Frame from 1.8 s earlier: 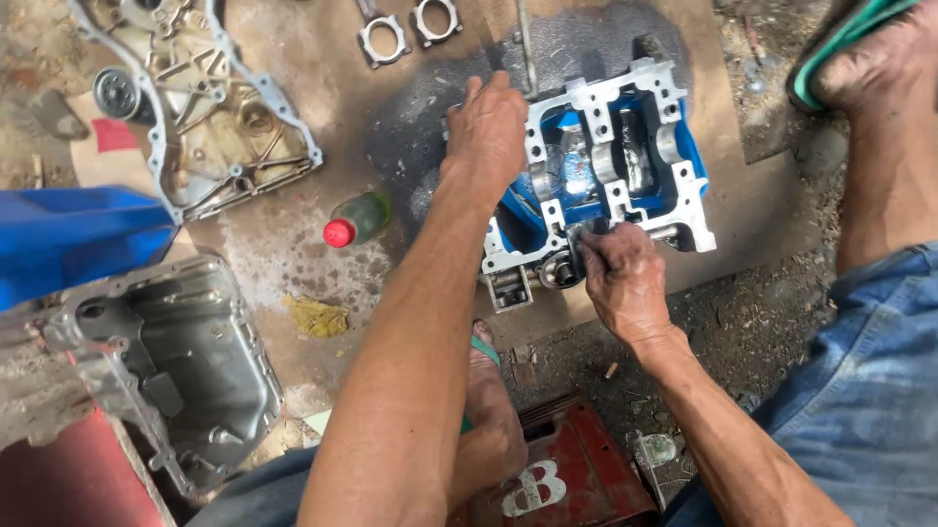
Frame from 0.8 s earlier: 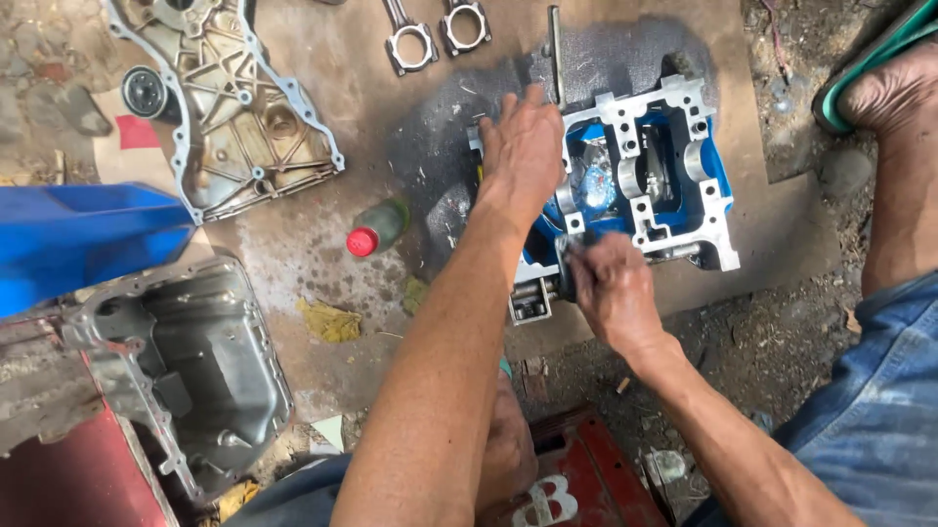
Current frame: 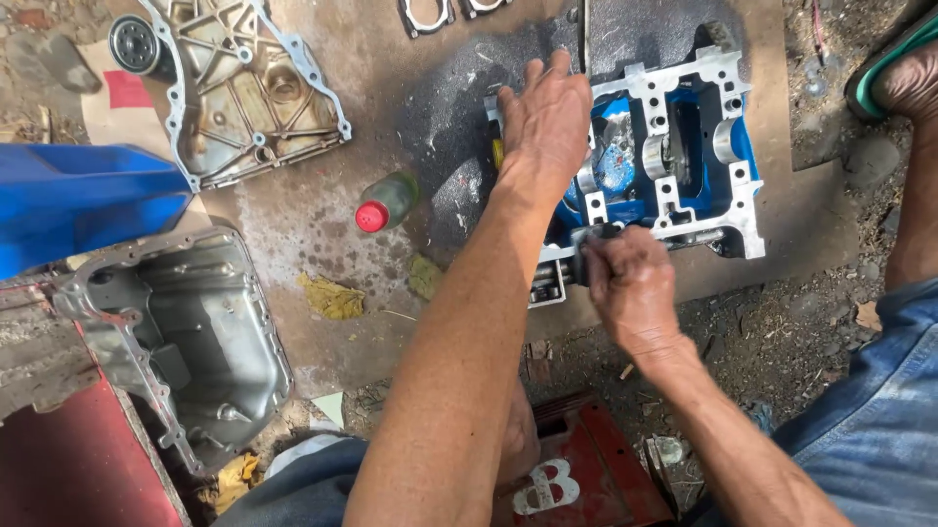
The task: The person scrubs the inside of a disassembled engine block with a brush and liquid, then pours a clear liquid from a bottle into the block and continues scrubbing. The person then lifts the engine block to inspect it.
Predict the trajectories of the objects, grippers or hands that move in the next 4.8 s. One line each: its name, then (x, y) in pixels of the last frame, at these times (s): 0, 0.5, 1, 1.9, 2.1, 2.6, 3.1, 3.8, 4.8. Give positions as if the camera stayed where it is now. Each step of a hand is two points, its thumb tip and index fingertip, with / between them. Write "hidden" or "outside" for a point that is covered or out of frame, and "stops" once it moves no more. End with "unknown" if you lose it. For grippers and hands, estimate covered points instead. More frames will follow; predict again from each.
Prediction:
small dark gray abrasive pad: (586, 244) hidden hidden (571, 256) (565, 253) (600, 254) (554, 268) stops
left hand: (575, 126)/(575, 106) (575, 132)/(576, 104) (573, 141)/(572, 114) (577, 143)/(575, 98) (578, 135)/(571, 103) (580, 140)/(569, 109) (583, 142)/(575, 103) (580, 147)/(569, 111) (585, 152)/(573, 119)
right hand: (594, 247)/(591, 252) (541, 253)/(546, 262) (536, 279)/(539, 294) (575, 254)/(581, 278) (576, 252)/(595, 287) (609, 247)/(606, 269) (562, 261)/(564, 279) (543, 275)/(545, 288) (548, 226)/(538, 224)

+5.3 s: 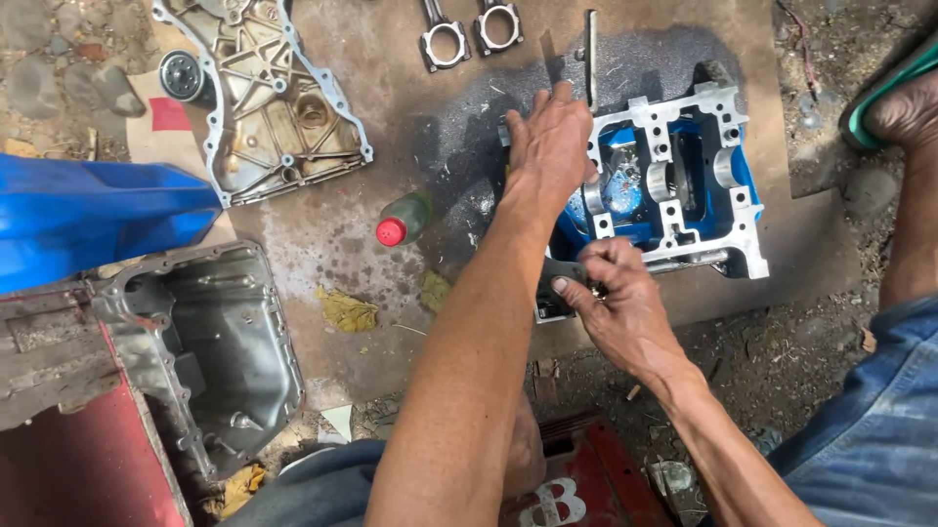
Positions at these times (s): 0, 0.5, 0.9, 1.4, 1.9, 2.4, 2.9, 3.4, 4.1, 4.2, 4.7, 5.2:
small dark gray abrasive pad: (561, 277) (557, 275) (559, 267) (554, 271) (549, 276) (544, 281) (625, 265) (606, 227) (724, 254) (728, 257) (672, 223) (672, 248)
left hand: (592, 166)/(580, 137) (588, 164)/(583, 130) (588, 169)/(584, 131) (583, 166)/(587, 136) (590, 166)/(584, 132) (579, 165)/(572, 142) (587, 173)/(579, 151) (589, 176)/(576, 154) (593, 179)/(582, 159) (587, 183)/(574, 164) stops
right hand: (559, 289)/(575, 294) (556, 280)/(552, 283) (561, 280)/(560, 300) (535, 243)/(543, 231) (545, 255)/(538, 257) (552, 284)/(544, 288) (632, 268)/(631, 275) (606, 233)/(604, 239) (731, 245)/(723, 250) (740, 253)/(733, 256) (676, 223)/(672, 219) (677, 253)/(673, 254)

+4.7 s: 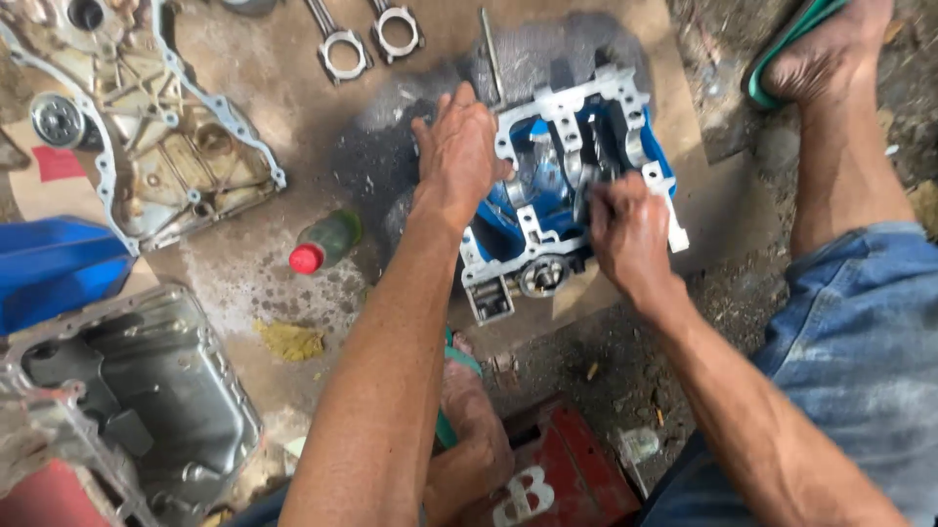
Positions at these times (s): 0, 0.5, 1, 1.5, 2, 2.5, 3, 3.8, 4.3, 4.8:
small dark gray abrasive pad: (591, 196) (591, 220) (587, 214) (579, 222) (640, 165) (681, 207) (701, 253) (666, 43) (552, 51) (577, 32)
left hand: (504, 172)/(492, 149) (505, 166)/(487, 149) (508, 169)/(489, 150) (501, 163)/(485, 146) (493, 167)/(477, 149) (487, 171)/(473, 137) (483, 173)/(464, 140) (469, 249)/(417, 203) (498, 206)/(415, 170) (479, 189)/(404, 167)
right hand: (594, 195)/(590, 192) (600, 224)/(597, 226) (600, 206)/(594, 213) (584, 224)/(582, 228) (636, 167)/(630, 164) (657, 204)/(655, 206) (672, 244)/(670, 249) (676, 67)/(690, 6) (552, 74)/(574, 72) (579, 67)/(590, 67)

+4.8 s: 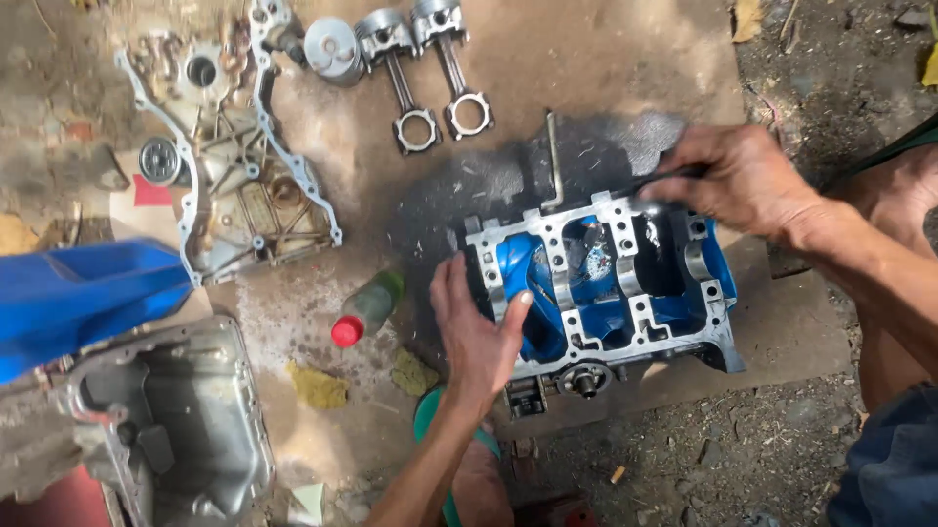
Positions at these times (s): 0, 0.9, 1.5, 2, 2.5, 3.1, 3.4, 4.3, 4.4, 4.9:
small dark gray abrasive pad: (652, 186) (701, 435) (701, 435) (593, 240) (581, 141) (630, 190) (629, 201) (626, 190) (656, 181) (677, 207)
left hand: (529, 295)/(460, 256) (535, 317)/(559, 267) (464, 380)/(496, 325) (585, 227)/(593, 195) (557, 164)/(562, 136) (623, 193)/(606, 189) (618, 193)/(603, 187) (625, 193)/(616, 191) (652, 181)/(646, 182) (666, 203)/(662, 200)
right hand: (650, 193)/(661, 194) outside (911, 428)/(910, 354) (621, 405)/(681, 325) (784, 327)/(839, 261) (639, 313)/(683, 277) (652, 300)/(691, 266) (657, 314)/(677, 278) (654, 313)/(674, 279) (653, 308)/(669, 275)

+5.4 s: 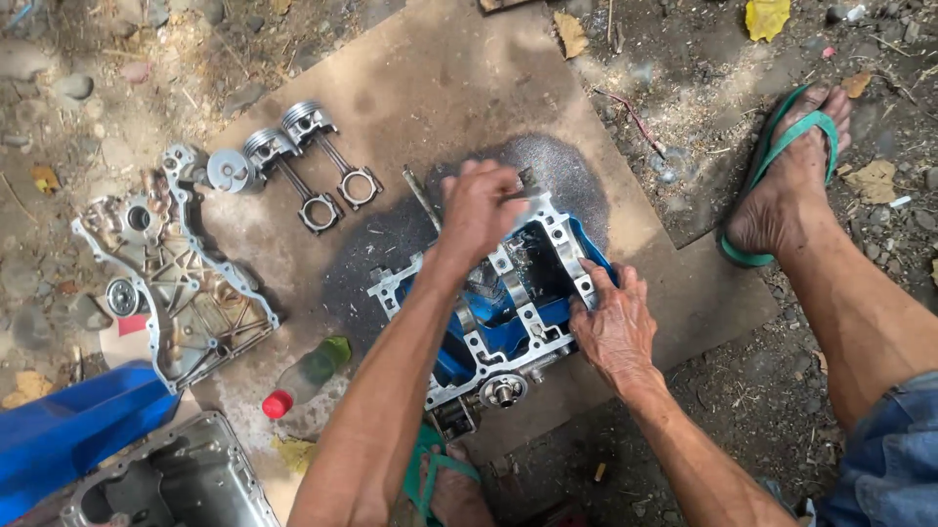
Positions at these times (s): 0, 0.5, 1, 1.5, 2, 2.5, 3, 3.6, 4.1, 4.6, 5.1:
small dark gray abrasive pad: (525, 198) (528, 191) (534, 189) (492, 209) (459, 249) (461, 224) (498, 232) (490, 244) (480, 225) (451, 253) (368, 269)
left hand: (532, 198)/(523, 204) (532, 197)/(517, 200) (539, 194)/(520, 193) (510, 218)/(490, 216) (484, 239)/(462, 240) (477, 224)/(459, 227) (509, 228)/(492, 230) (501, 235)/(488, 242) (493, 226)/(474, 227) (468, 248)/(446, 249) (397, 263)/(381, 275)
right hand: (573, 297)/(582, 263) (571, 295)/(580, 263) (572, 292)/(581, 258) (558, 273)/(565, 228) (561, 266)/(571, 228) (561, 267)/(569, 226) (562, 266)/(571, 225) (564, 267)/(571, 228) (565, 265)/(571, 227) (560, 265)/(568, 226) (558, 260)/(566, 219)

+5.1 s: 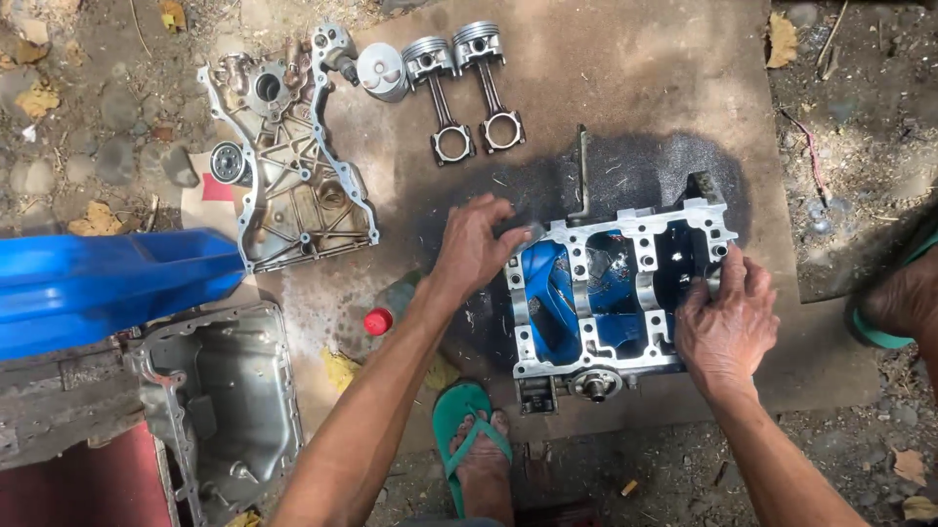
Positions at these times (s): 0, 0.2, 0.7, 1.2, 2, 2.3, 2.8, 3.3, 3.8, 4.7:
small dark gray abrasive pad: (522, 231) (507, 227) (530, 222) (521, 253) (519, 225) (526, 226) (532, 220) (591, 258) (635, 217) (662, 199)
left hand: (537, 232)/(510, 237) (522, 236)/(506, 231) (538, 227)/(511, 228) (528, 255)/(504, 257) (535, 232)/(512, 228) (538, 233)/(512, 227) (548, 220)/(522, 215) (599, 257)/(583, 256) (549, 273)/(497, 224) (546, 261)/(510, 210)
right hand: (700, 283)/(727, 245) (705, 283)/(726, 240) (709, 280)/(729, 238) (709, 280)/(734, 239) (706, 279)/(729, 236) (707, 279)/(727, 232) (704, 277)/(734, 235) (662, 292)/(712, 231) (644, 224)/(661, 223) (663, 206)/(676, 213)

